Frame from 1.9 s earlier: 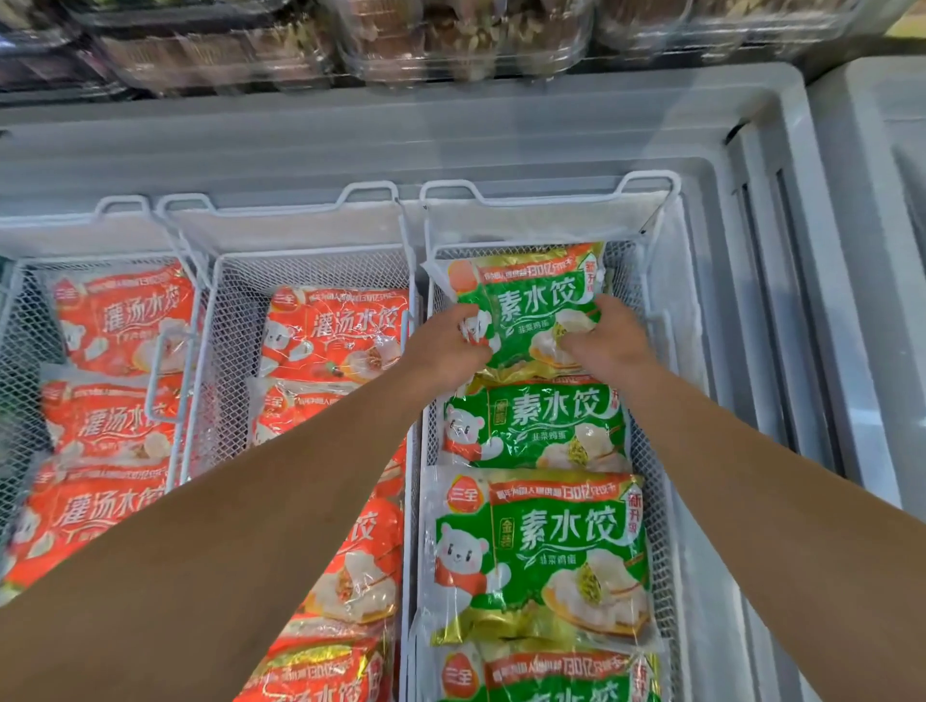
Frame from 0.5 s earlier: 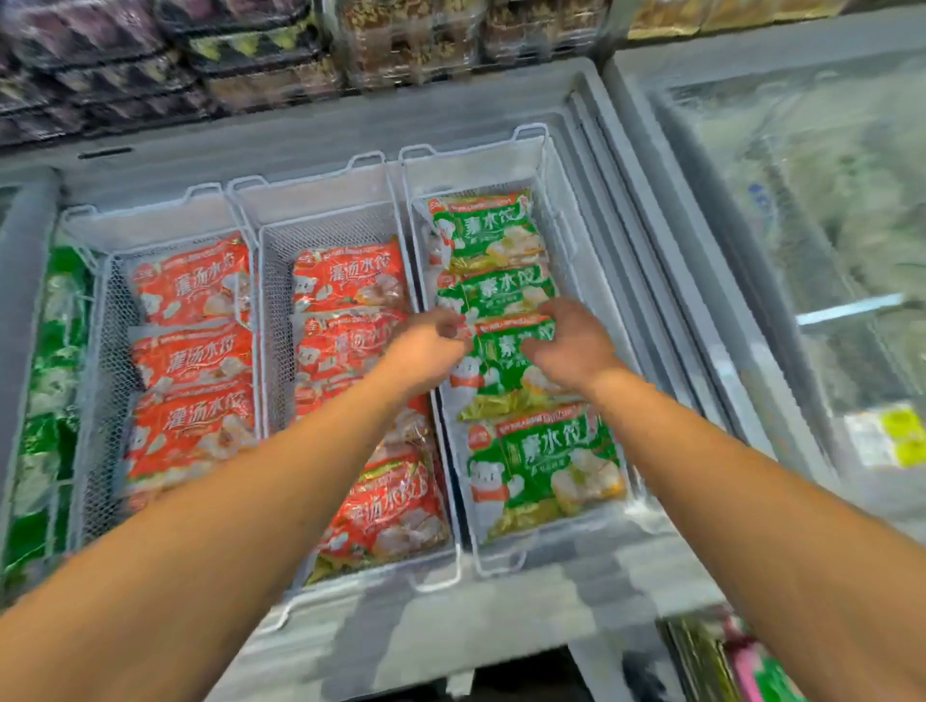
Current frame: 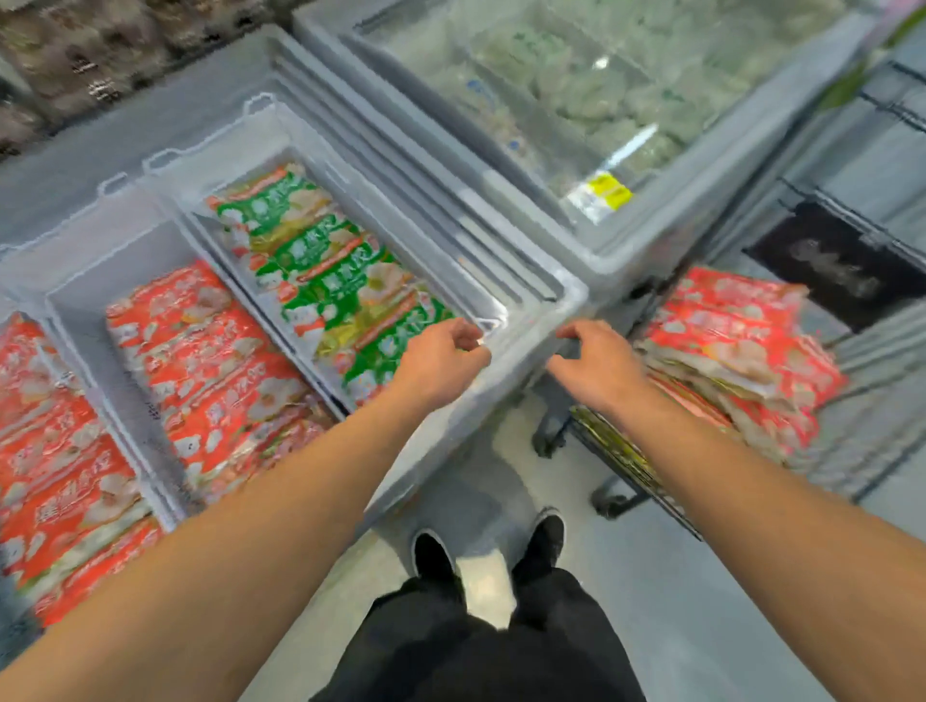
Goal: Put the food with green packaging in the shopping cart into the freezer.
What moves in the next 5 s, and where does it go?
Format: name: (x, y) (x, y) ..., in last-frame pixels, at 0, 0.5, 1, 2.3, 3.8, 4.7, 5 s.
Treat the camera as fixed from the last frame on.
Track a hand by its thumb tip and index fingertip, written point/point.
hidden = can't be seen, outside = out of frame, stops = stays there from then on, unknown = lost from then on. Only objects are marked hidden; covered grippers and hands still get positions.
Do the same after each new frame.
green dumpling bag: hidden (725, 418) (687, 412) (721, 428) (331, 378) (270, 208) (253, 186)
left hand: (485, 354)/(482, 340) (684, 386)/(674, 374) (680, 399)/(666, 390) (657, 393)/(663, 394) (227, 419)/(222, 419) (222, 256)/(221, 255) (218, 228)/(222, 227)
right hand: (550, 362)/(557, 337) (767, 450)/(771, 437) (716, 465)/(722, 462) (771, 476)/(758, 471) (434, 312)/(430, 308) (330, 178)/(328, 183) (310, 166)/(308, 170)

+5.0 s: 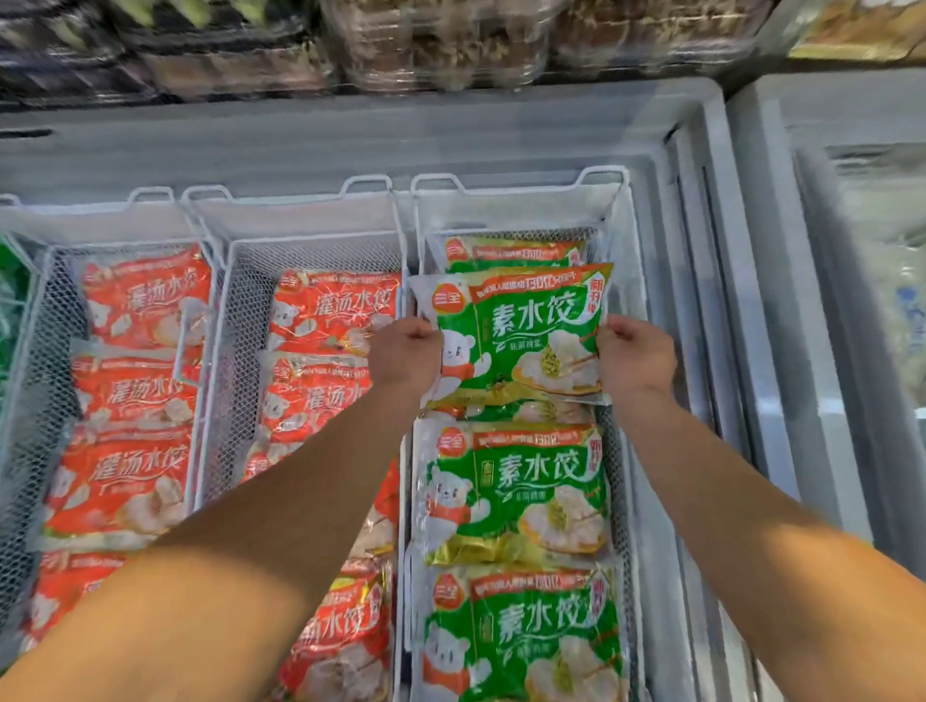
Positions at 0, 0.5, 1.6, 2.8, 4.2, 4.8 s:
green dumpling bag: (514, 336) (514, 366) (512, 368) stops
left hand: (436, 334)/(441, 338) (434, 360)/(435, 376) (467, 409)/(465, 352) outside outside outside
right hand: (604, 328)/(596, 320) (594, 366)/(576, 364) (548, 406)/(548, 363) outside outside outside

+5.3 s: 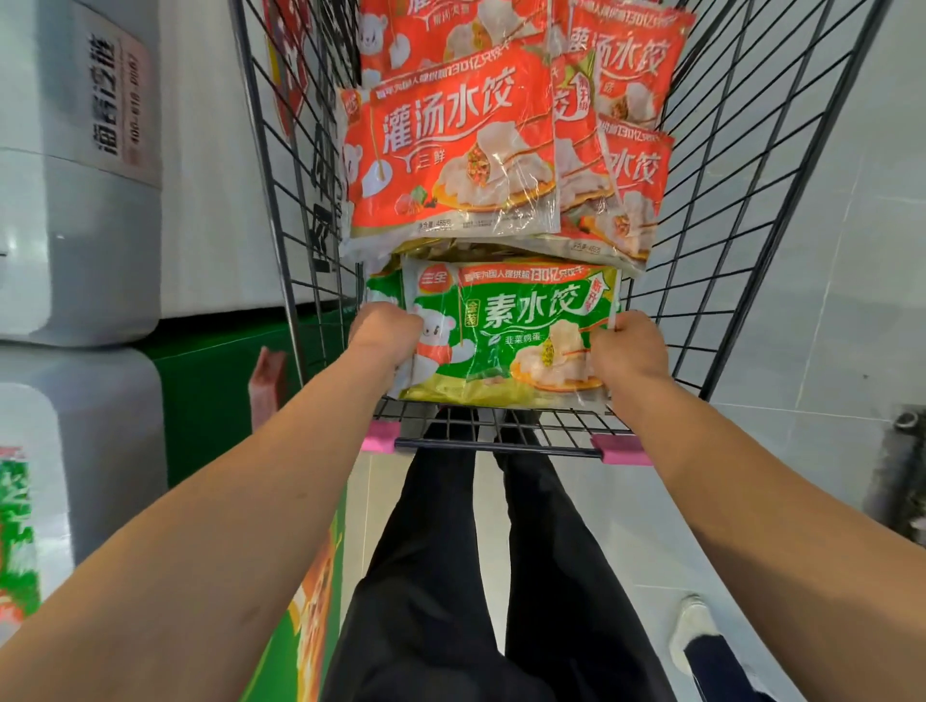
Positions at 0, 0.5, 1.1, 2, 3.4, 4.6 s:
green dumpling bag: (506, 330) (539, 339) (255, 662) outside outside outside
left hand: (413, 320)/(413, 326) (406, 359)/(403, 373) outside outside outside outside
right hand: (603, 329)/(593, 330) (676, 324)/(668, 336) (381, 566)/(405, 597) outside outside outside

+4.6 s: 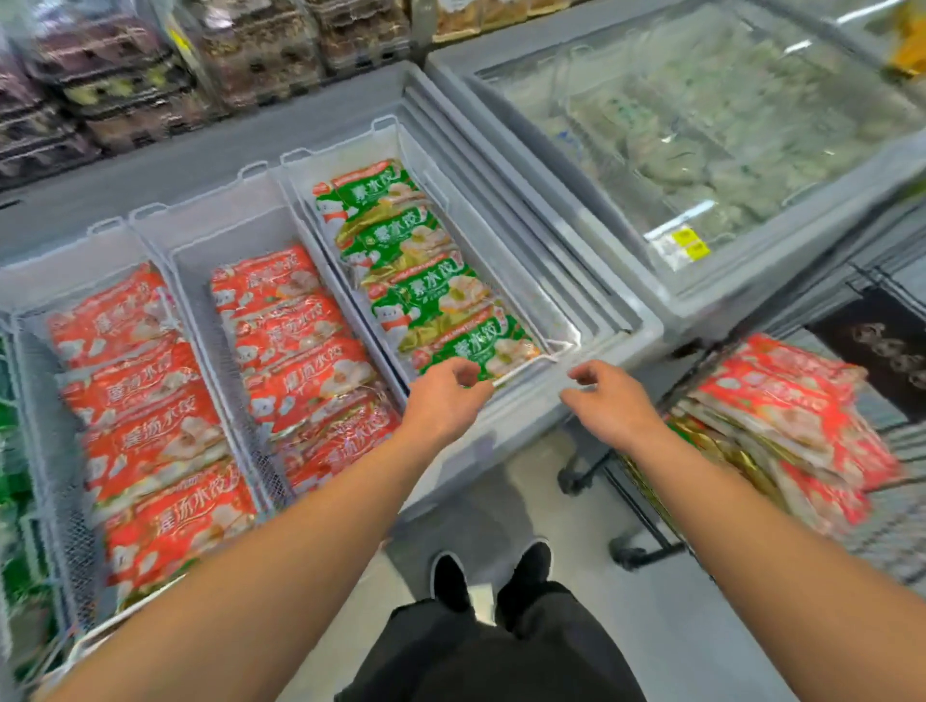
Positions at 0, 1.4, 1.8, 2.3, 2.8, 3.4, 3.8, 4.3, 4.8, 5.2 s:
green dumpling bag: hidden (770, 503) (744, 507) (706, 488) (714, 494) (807, 476) (703, 447) (507, 374) (456, 307) (464, 342)
left hand: (494, 387)/(486, 372) (724, 462)/(712, 455) (698, 470)/(695, 466) (664, 439)/(656, 437) (679, 441)/(675, 442) (745, 418)/(743, 424) (629, 414)/(633, 424) (432, 372)/(434, 383) (392, 311)/(393, 316) (417, 344)/(417, 346)
right hand: (570, 394)/(574, 375) (780, 518)/(776, 515) (781, 520)/(778, 517) (759, 532)/(746, 530) (786, 537)/(779, 530) outside/(909, 532) (808, 443)/(793, 452) (593, 329)/(588, 334) (514, 253)/(513, 258) (511, 300)/(507, 303)

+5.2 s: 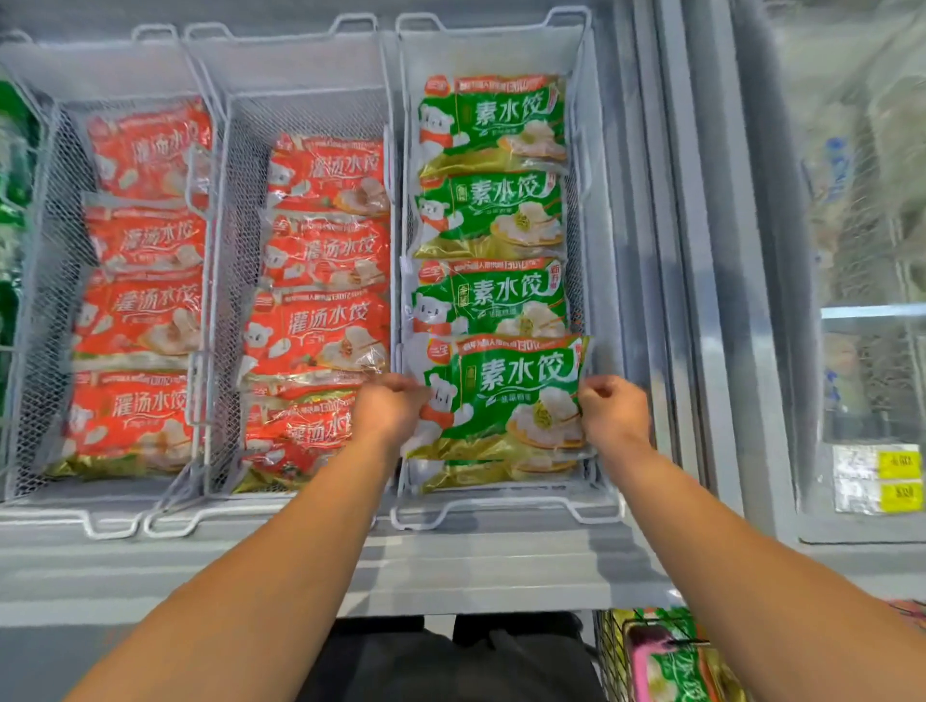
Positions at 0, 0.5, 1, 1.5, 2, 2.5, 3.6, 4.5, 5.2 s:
green dumpling bag: (496, 395) (492, 423) (493, 424) (500, 429) stops
green dumpling bag: outside outside outside outside outside (693, 699) outside outside (481, 572)
left hand: (426, 392)/(423, 394) (409, 418)/(411, 430) (430, 444)/(426, 421) (629, 656)/(629, 625) outside outside/(701, 668) (653, 617)/(641, 612) outside (330, 525)/(320, 566)
right hand: (578, 393)/(572, 392) (561, 422)/(567, 412) (543, 466)/(563, 436) outside outside outside outside outside (609, 629)/(610, 644)

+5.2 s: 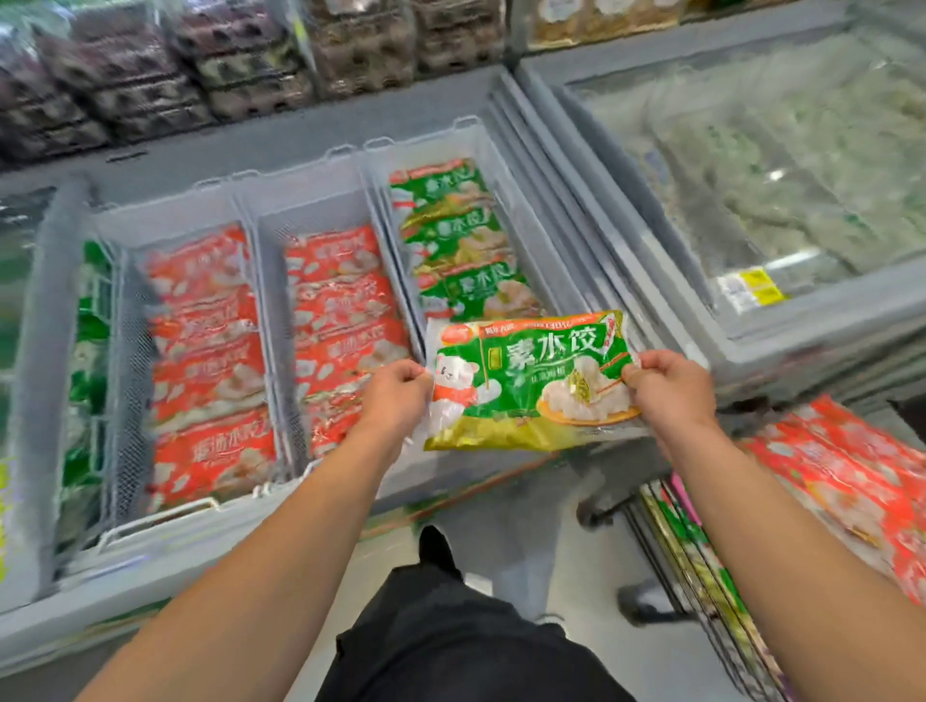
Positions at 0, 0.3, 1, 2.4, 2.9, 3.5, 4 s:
green dumpling bag: (531, 381) (489, 337) (469, 281) (469, 294) stops
left hand: (424, 380)/(429, 392) (398, 346)/(406, 349) (410, 286)/(417, 283) (529, 323)/(524, 321) (752, 480)/(744, 468) (760, 541)/(742, 523) (723, 553)/(702, 543)
right hand: (618, 367)/(621, 369) (566, 309)/(566, 309) (517, 257)/(516, 259) (591, 335)/(592, 321) (839, 565)/(842, 552) (800, 612)/(803, 608) (775, 606)/(783, 605)

